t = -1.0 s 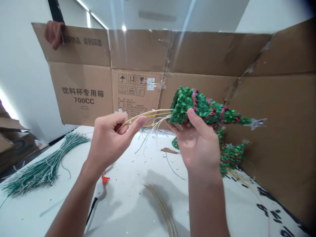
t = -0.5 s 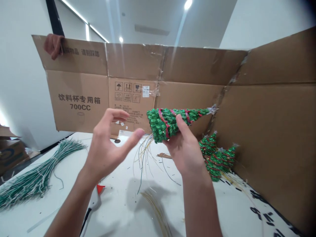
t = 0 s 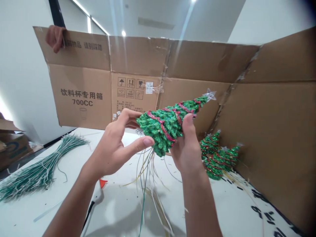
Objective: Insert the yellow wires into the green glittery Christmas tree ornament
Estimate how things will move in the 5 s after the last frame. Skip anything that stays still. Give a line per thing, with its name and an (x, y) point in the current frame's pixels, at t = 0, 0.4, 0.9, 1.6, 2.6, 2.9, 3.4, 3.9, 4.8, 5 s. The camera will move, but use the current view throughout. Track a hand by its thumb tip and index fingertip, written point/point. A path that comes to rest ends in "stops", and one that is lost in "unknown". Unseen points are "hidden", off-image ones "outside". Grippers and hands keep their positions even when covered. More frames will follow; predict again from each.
green glittery Christmas tree ornament: (170, 122) (186, 125) (216, 127) (201, 127) (174, 127) (170, 128) (175, 127) (176, 127) (161, 132) (152, 137)
yellow and white wire pair: hidden hidden hidden hidden hidden hidden hidden (158, 207) (137, 121) (131, 118)
left hand: (152, 139)/(147, 121) (157, 149)/(153, 140) (146, 194)/(152, 193) (146, 197)/(152, 190) (147, 166)/(148, 164) (144, 193)/(144, 186) (146, 191)/(145, 185) (149, 180)/(147, 175) (134, 121)/(130, 114) (135, 119)/(129, 111)

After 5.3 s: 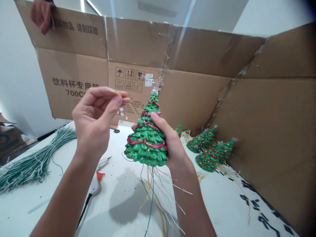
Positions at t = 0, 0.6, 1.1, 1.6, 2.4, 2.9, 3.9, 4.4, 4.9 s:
green glittery Christmas tree ornament: (149, 134) (152, 132) (153, 132) (154, 132) (157, 129) (156, 129) (155, 130) (155, 129) (149, 131)
yellow and white wire pair: (129, 103) (120, 92) (95, 109) (95, 113) (93, 119) (100, 138) (105, 158) (103, 154) (122, 212)
left hand: (124, 99)/(117, 96) (135, 104)/(135, 103) (140, 108)/(138, 107) (140, 110)/(141, 112) (143, 115)/(138, 118) (146, 123)/(144, 125) (147, 126)/(144, 130) (148, 125)/(143, 131) (146, 119)/(140, 131)
right hand: (152, 112)/(142, 120) (154, 110)/(146, 121) (156, 110)/(148, 119) (156, 110)/(143, 113) (162, 109)/(156, 119) (160, 111)/(153, 118) (156, 112)/(151, 116) (154, 112)/(150, 120) (148, 114)/(143, 119)

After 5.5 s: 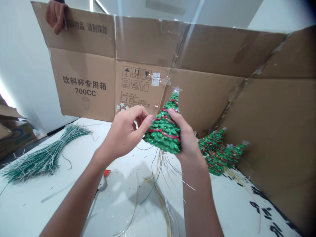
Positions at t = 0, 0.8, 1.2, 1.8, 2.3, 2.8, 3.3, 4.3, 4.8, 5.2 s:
green glittery Christmas tree ornament: (166, 126) (195, 122) (200, 124) (199, 131) (192, 135) (221, 133) (206, 127) (205, 124) (200, 125) (209, 124)
yellow and white wire pair: (135, 211) (135, 208) (146, 175) (193, 111) (175, 94) (212, 89) (193, 92) (158, 124) (151, 146) (146, 141)
left hand: (153, 117)/(148, 127) (137, 176)/(137, 172) (133, 170)/(135, 172) (170, 113)/(166, 112) (156, 95)/(153, 94) (189, 119)/(185, 120) (177, 129)/(177, 132) (178, 106)/(171, 109) (186, 129)/(181, 131) (179, 123)/(171, 128)
right hand: (169, 109)/(164, 116) (207, 101)/(197, 111) (215, 102)/(200, 110) (206, 108)/(183, 116) (198, 120)/(172, 121) (250, 107)/(202, 111) (222, 105)/(193, 111) (219, 102)/(201, 110) (209, 104)/(192, 109) (238, 107)/(205, 105)

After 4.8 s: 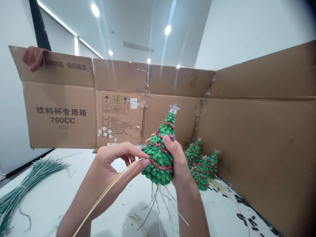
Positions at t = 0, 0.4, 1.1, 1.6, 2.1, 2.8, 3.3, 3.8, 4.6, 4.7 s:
green glittery Christmas tree ornament: (162, 153) (166, 153) (192, 173) (185, 173) (184, 171) (172, 167) (174, 165) (170, 162) (180, 170) (181, 169)
yellow and white wire pair: (105, 193) (96, 190) (104, 196) (134, 213) (147, 213) (156, 214) (142, 212) (134, 210) (144, 212) (145, 213)
left hand: (147, 161)/(146, 162) (138, 158)/(135, 161) (145, 167)/(140, 170) (173, 186)/(175, 192) (168, 183)/(174, 193) (153, 179)/(161, 191) (155, 177)/(164, 191) (155, 175)/(161, 185) (155, 174)/(157, 188) (156, 175)/(159, 191)
right hand: (163, 135)/(156, 137) (181, 137)/(162, 135) (227, 159)/(182, 152) (164, 141)/(154, 131) (169, 145)/(156, 134) (190, 163)/(157, 151) (194, 155)/(162, 146) (187, 151)/(158, 145) (208, 160)/(165, 148) (209, 161)/(168, 148)

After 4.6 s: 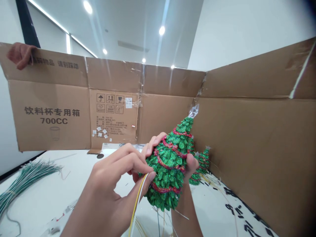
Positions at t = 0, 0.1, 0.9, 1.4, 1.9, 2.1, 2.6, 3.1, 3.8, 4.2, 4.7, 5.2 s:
green glittery Christmas tree ornament: (171, 165) (172, 164) (175, 166) (175, 165) (166, 162) (165, 161) (170, 161) (171, 164) (171, 159) (167, 160) (168, 160) (161, 156)
yellow and white wire pair: (136, 205) (137, 206) (139, 209) (134, 207) (127, 203) (117, 198) (117, 201) (109, 204) (114, 198) (108, 195) (101, 197) (112, 196)
left hand: (147, 170)/(149, 183) (148, 170)/(151, 184) (146, 185)/(154, 193) (156, 177)/(162, 185) (152, 168)/(153, 179) (146, 162)/(148, 172) (147, 164)/(149, 174) (154, 171)/(147, 185) (152, 163)/(155, 171) (144, 161)/(151, 158) (145, 161)/(148, 169) (134, 163)/(137, 168)
right hand: (195, 155)/(157, 145) (196, 155)/(160, 145) (198, 157)/(162, 146) (199, 157)/(164, 145) (184, 153)/(156, 142) (182, 154)/(156, 143) (192, 152)/(160, 139) (194, 159)/(159, 146) (189, 146)/(161, 138) (185, 148)/(159, 141) (184, 153)/(157, 142) (167, 151)/(154, 139)

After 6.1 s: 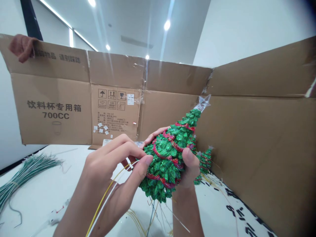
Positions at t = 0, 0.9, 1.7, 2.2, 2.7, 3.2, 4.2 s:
yellow and white wire pair: (106, 194) (105, 198) (120, 194) (126, 195) (128, 195) (128, 194) (121, 190)
left hand: (144, 155)/(142, 168) (140, 151)/(141, 165) (138, 155)/(140, 163) (144, 157)/(149, 162) (145, 156)/(152, 163) (145, 157)/(150, 164) (145, 157)/(146, 159)
right hand: (181, 150)/(160, 135) (176, 148)/(158, 134) (175, 148)/(156, 135) (181, 143)/(164, 131) (181, 147)/(164, 135) (178, 150)/(163, 136) (182, 146)/(164, 134)

